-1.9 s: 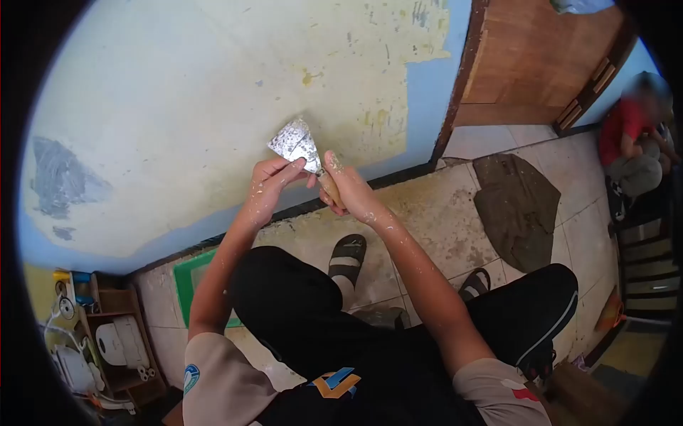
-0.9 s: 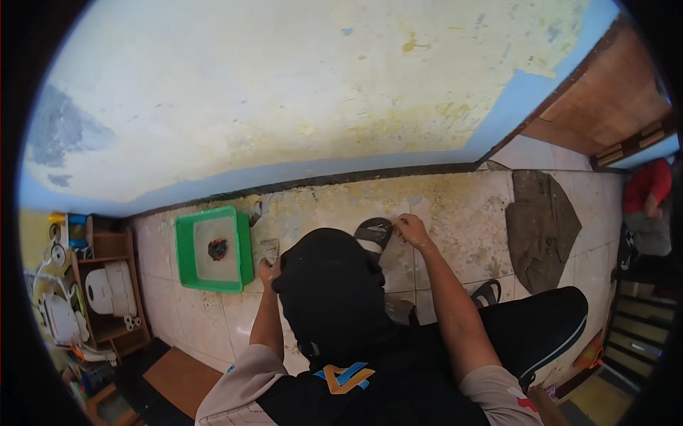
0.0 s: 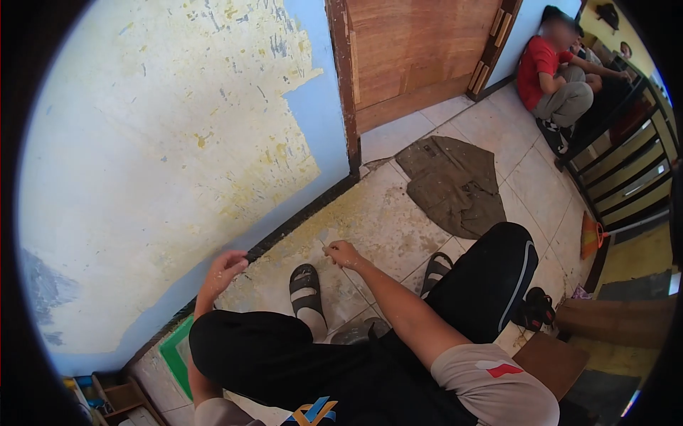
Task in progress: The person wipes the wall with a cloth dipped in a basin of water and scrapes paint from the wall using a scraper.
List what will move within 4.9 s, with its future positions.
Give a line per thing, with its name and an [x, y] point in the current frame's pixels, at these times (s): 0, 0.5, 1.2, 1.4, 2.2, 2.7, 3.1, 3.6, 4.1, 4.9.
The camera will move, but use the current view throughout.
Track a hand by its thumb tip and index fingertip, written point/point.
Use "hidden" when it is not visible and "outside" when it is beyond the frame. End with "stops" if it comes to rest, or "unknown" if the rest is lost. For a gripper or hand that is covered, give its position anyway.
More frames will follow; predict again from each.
metal paint scraper with wooden handle: hidden hidden hidden hidden hidden hidden hidden hidden [238, 337] [246, 148]
left hand: [245, 264]/[245, 255] [302, 254]/[302, 238] [314, 261]/[313, 247] [316, 261]/[314, 247] [308, 262]/[306, 248] [313, 259]/[309, 252] [257, 296]/[247, 288] [258, 309]/[248, 304] [244, 335]/[236, 338] [234, 128]/[242, 129]
right hand: [323, 249]/[328, 255] [325, 254]/[331, 259] [329, 262]/[334, 263] [331, 255]/[333, 259] [318, 246]/[325, 239] [320, 251]/[329, 244] [333, 257]/[343, 237] [341, 248]/[344, 231] [344, 249]/[343, 235] [261, 172]/[245, 180]

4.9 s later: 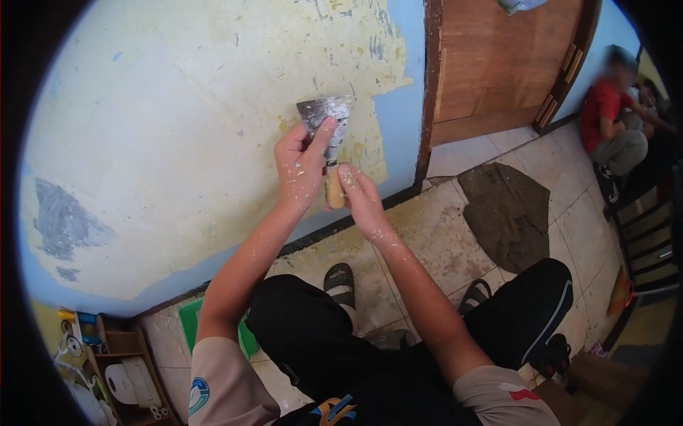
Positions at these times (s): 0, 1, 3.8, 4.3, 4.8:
metal paint scraper with wooden handle: [331, 141] [413, 138] hidden hidden [379, 103]
left hand: [324, 119]/[330, 122] [408, 128]/[404, 144] unknown
right hand: [341, 167]/[321, 171] [419, 151]/[418, 169] unknown

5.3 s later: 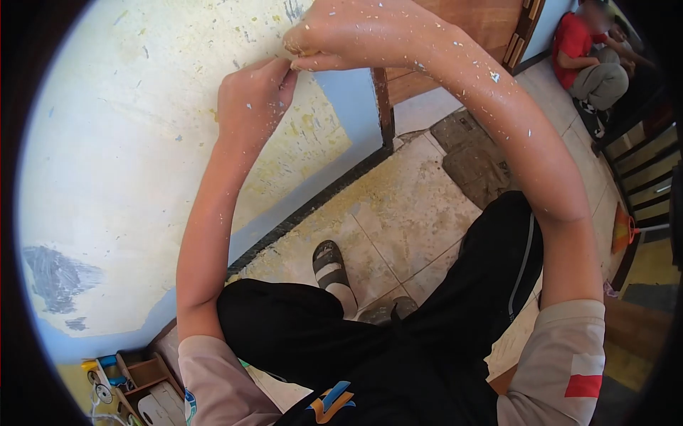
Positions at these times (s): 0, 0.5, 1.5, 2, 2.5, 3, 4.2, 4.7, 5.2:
metal paint scraper with wooden handle: [293, 55] [287, 51] [400, 170] [402, 165] [406, 168] [404, 141] [428, 196] [434, 203] [424, 202]
small dark wet cloth: hidden hidden [209, 345] [222, 330] [231, 329] [219, 330] [380, 50] [380, 111] [388, 136]
left hand: [290, 69]/[281, 74] [286, 67]/[281, 66] [242, 282]/[239, 278] [236, 322]/[224, 325] [238, 323]/[242, 331] [210, 325]/[216, 324] [354, 56]/[370, 41] [357, 108]/[363, 101] [373, 131]/[381, 120]
right hand: [311, 58]/[320, 47] [301, 60]/[314, 44] [408, 159]/[405, 153] [408, 165]/[408, 158] [410, 166]/[410, 160] [411, 157]/[411, 149] [436, 189]/[434, 181] [445, 195]/[440, 189] [437, 192]/[433, 190]

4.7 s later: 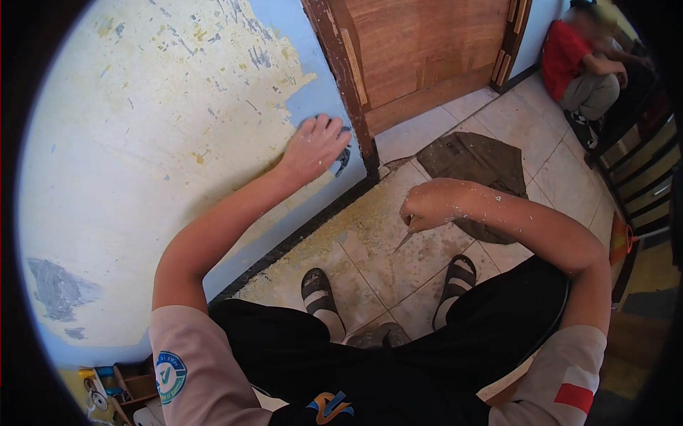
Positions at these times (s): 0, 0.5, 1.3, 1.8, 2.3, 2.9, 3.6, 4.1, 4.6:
metal paint scraper with wooden handle: [408, 235] [397, 236] [403, 238] [401, 234] [407, 233] [390, 221] [352, 189] [354, 187] [379, 171]
small dark wet cloth: [343, 152] [358, 172] [361, 146] [372, 164] [311, 207] [241, 261] hidden hidden hidden
left hand: [332, 145]/[337, 137] [351, 164]/[359, 153] [343, 135]/[355, 128] [353, 163]/[358, 156] [359, 175]/[361, 171] [257, 261]/[253, 271] [217, 331]/[210, 336] [224, 314]/[215, 315] [249, 314]/[244, 314]
right hand: [417, 228]/[414, 221] [408, 226]/[406, 222] [417, 225]/[416, 222] [417, 220]/[417, 216] [420, 224]/[418, 222] [411, 221]/[418, 206] [363, 194]/[381, 192] [364, 193]/[385, 188] [390, 175]/[408, 171]

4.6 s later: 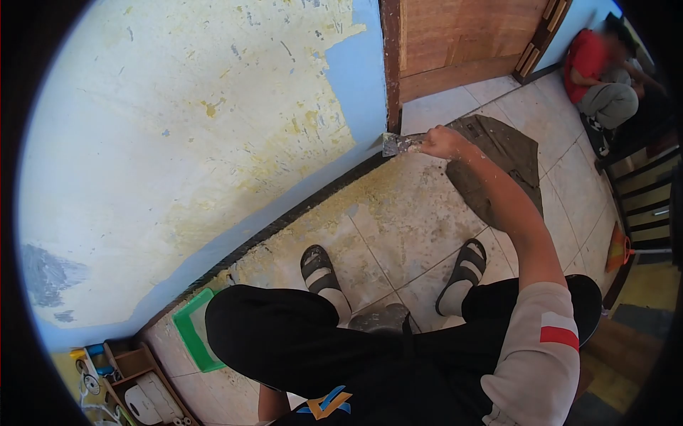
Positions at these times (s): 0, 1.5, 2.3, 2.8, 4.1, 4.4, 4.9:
metal paint scraper with wooden handle: [403, 144] [367, 160] [365, 161] [365, 159] [346, 158] [344, 147] [350, 144]
left hand: [248, 290]/[243, 290] [359, 154]/[367, 160] [361, 150]/[368, 154] [360, 150]/[368, 157] [349, 153]/[349, 168] [349, 148]/[338, 163] [353, 149]/[340, 160]
right hand: [416, 150]/[433, 148] [373, 171]/[376, 186] [368, 171]/[370, 188] [365, 168]/[366, 183] [336, 183]/[329, 187] [337, 168]/[320, 170] [347, 159]/[329, 166]

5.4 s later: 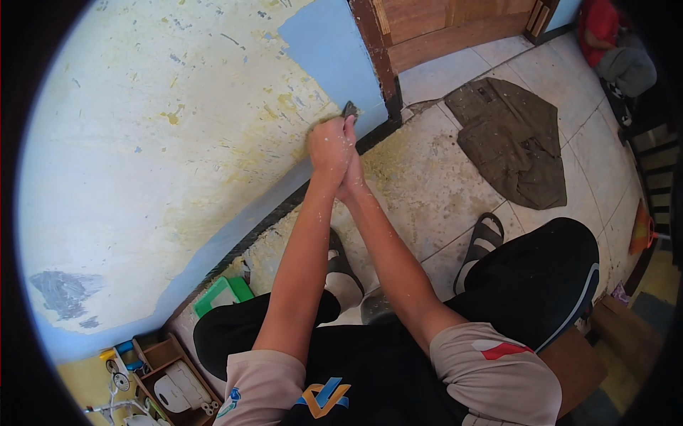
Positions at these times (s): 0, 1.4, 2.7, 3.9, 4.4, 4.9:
metal paint scraper with wooden handle: [349, 113] [340, 122] [356, 109] [364, 106] [362, 107] [359, 108]
left hand: [349, 117]/[339, 130] [344, 126]/[332, 140] [361, 115]/[351, 128] stops
right hand: [342, 130]/[324, 136] [351, 131]/[321, 149] [366, 120]/[341, 130] [372, 113]/[355, 139] [366, 120]/[347, 137] [368, 114]/[348, 138]

